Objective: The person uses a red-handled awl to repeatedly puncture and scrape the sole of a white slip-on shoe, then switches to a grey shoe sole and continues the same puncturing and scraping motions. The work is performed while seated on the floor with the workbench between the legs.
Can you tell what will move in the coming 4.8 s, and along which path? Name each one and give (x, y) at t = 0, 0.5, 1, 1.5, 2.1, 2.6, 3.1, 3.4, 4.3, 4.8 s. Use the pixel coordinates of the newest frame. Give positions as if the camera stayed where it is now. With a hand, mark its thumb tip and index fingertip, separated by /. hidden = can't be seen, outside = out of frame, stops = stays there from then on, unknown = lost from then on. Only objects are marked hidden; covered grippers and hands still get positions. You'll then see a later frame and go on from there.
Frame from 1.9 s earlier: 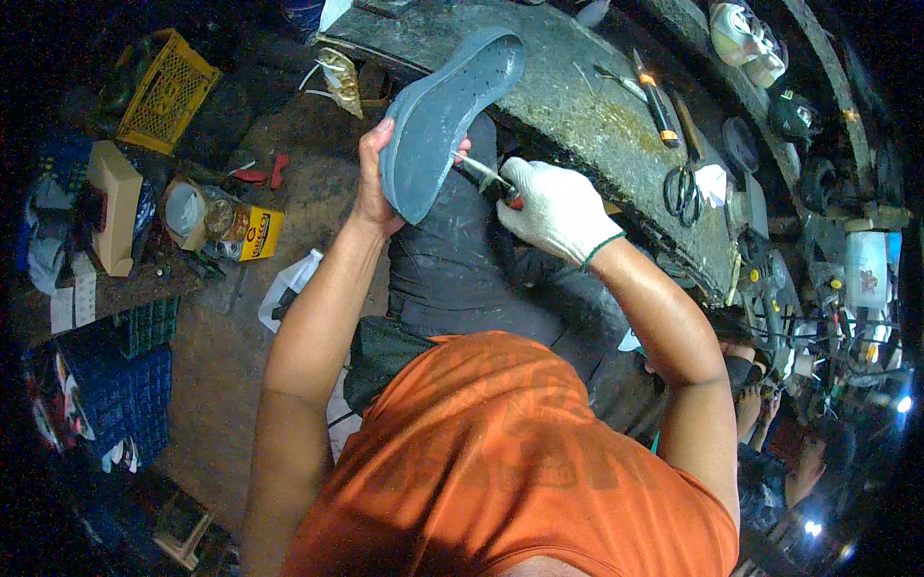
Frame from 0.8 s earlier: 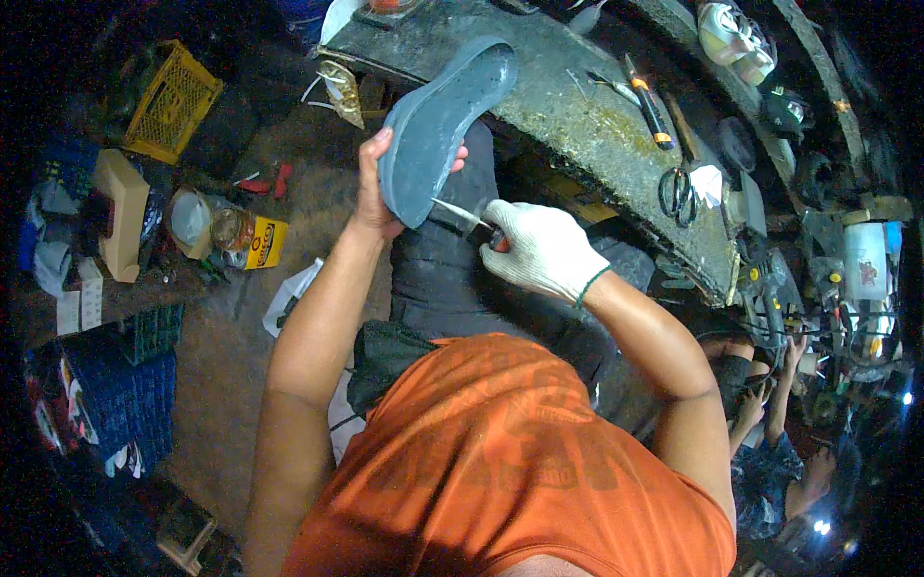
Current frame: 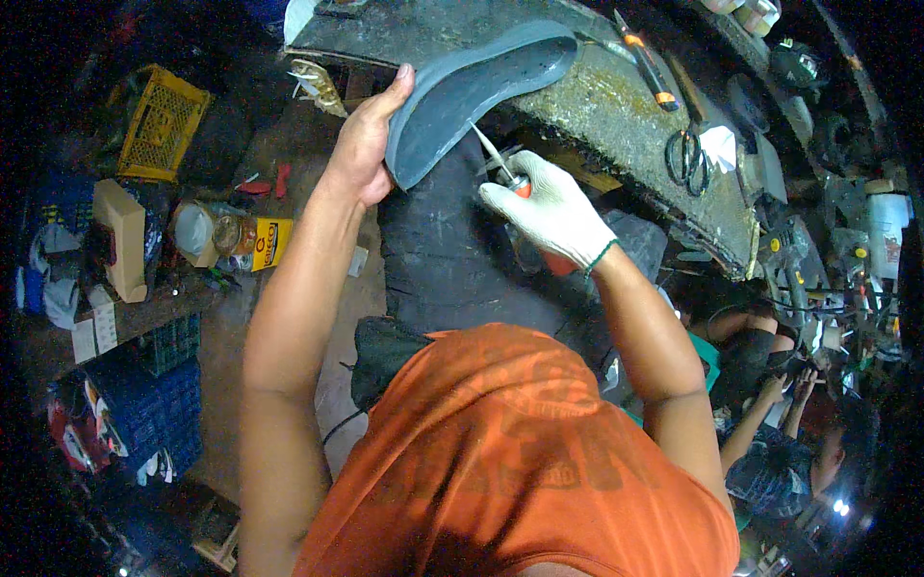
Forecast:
grey shoe sole: (462, 91) (459, 90) (449, 88) (447, 80) (435, 70) (411, 71) (392, 67) (409, 70) (330, 96) (342, 125)
orange-red awl-like pointed tool: (518, 186) (493, 198) (482, 211) (475, 220) (464, 237) (457, 246) (450, 257) (450, 258) (553, 229) (512, 211)
left hand: (405, 69)/(445, 86) (394, 73)/(430, 85) (382, 79)/(424, 85) (371, 84)/(422, 81) (351, 104)/(413, 87) (332, 127)/(390, 90) (334, 154)/(360, 117) (346, 153)/(360, 134) (330, 137)/(330, 66) (367, 173)/(340, 90)
right hand: (483, 195)/(506, 191) (470, 209)/(492, 203) (462, 224)/(483, 214) (460, 229)/(483, 221) (452, 246)/(475, 235) (442, 256)/(464, 247) (428, 267)/(450, 264) (428, 270)/(449, 266) (512, 234)/(529, 231) (493, 221)/(518, 213)

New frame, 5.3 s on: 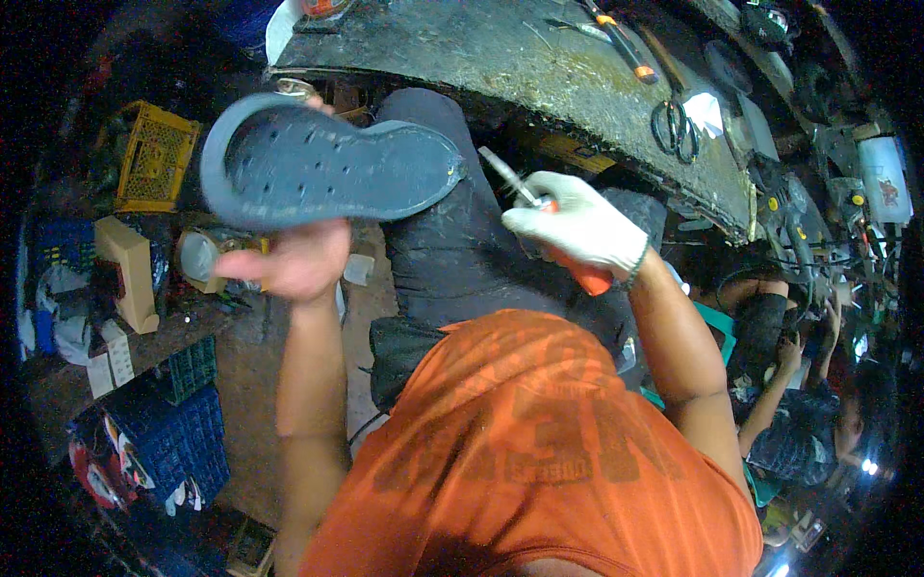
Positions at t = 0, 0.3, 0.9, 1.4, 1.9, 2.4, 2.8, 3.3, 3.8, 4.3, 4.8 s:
grey shoe sole: (329, 166) (378, 267) (426, 175) (425, 199) (422, 189) (419, 188) (416, 186) stops
orange-red awl-like pointed tool: (549, 213) (539, 240) (531, 182) (479, 212) (454, 213) (448, 212) (454, 205) (439, 209) (430, 222) (432, 209) (437, 203)
left hand: (237, 256)/(296, 129) (263, 231)/(362, 214) (355, 168)/(412, 114) (341, 119)/(396, 119) (346, 122)/(414, 123) (345, 126)/(418, 123) (342, 130)/(416, 125) stops
right hand: (506, 222)/(523, 217) (504, 221)/(509, 210) (488, 169)/(492, 142) (452, 241)/(470, 214) (427, 229)/(465, 204) (422, 227)/(458, 202) (424, 224)/(461, 204) (416, 222)/(453, 205) (413, 242)/(445, 207) (412, 224)/(448, 200) (414, 211)/(451, 197)

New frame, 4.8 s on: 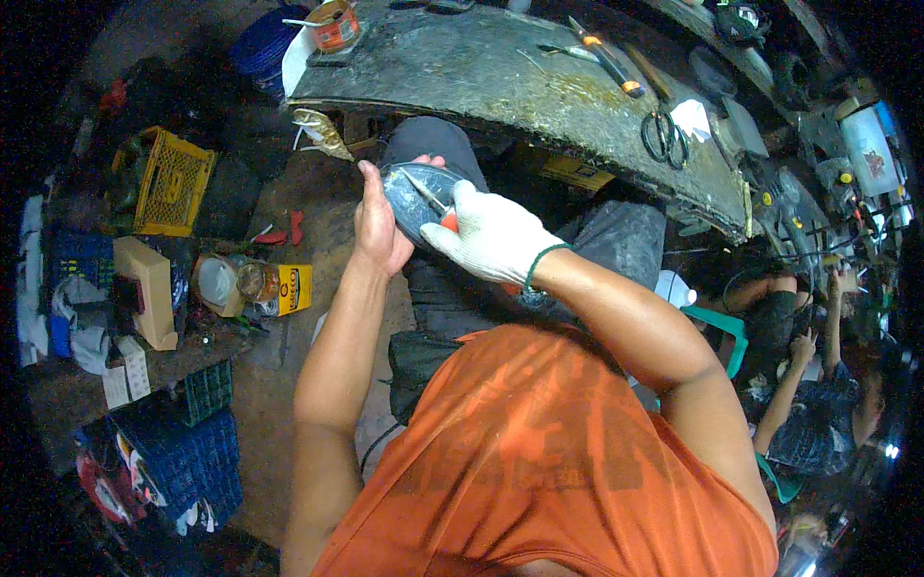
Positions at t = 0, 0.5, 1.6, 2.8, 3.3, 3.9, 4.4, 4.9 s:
grey shoe sole: (423, 208) (424, 201) (435, 210) (434, 206) (446, 227) (440, 224) stops
orange-red awl-like pointed tool: (449, 221) (439, 233) (463, 244) (459, 243) (499, 250) (493, 248) (484, 246) (482, 241)
right hand: (428, 228)/(461, 216) (427, 245)/(452, 218) (459, 264)/(474, 236) (447, 261)/(463, 233) (481, 261)/(508, 241) (473, 258)/(501, 238) (467, 256)/(495, 233) (465, 250)/(493, 229)

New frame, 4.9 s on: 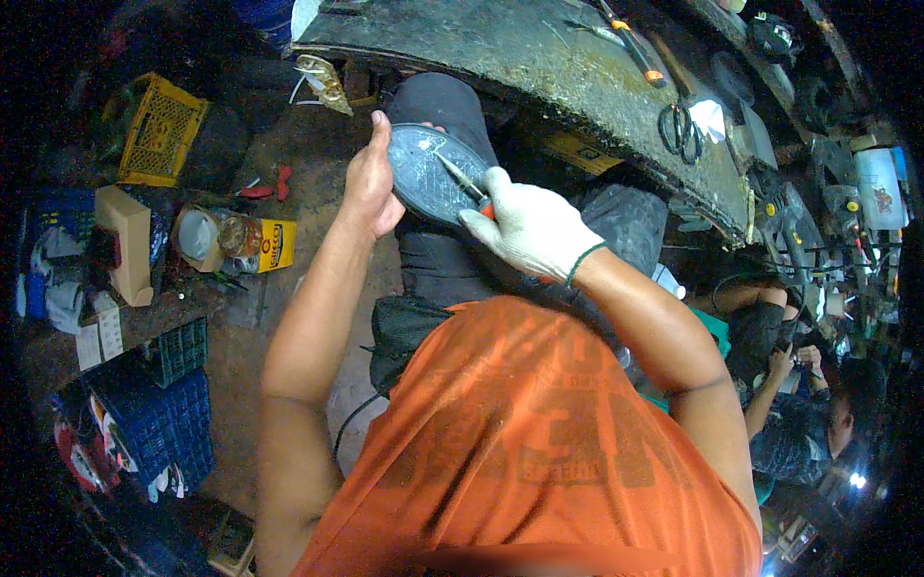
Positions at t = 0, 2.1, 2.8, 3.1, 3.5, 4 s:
orange-red awl-like pointed tool: (485, 208) (476, 202) (482, 227) (486, 233) (480, 230) (489, 216)
right hand: (467, 215)/(497, 197) (456, 208)/(481, 184) (478, 246)/(494, 220) (485, 254)/(491, 224) (476, 249)/(492, 221) (472, 229)/(492, 207)

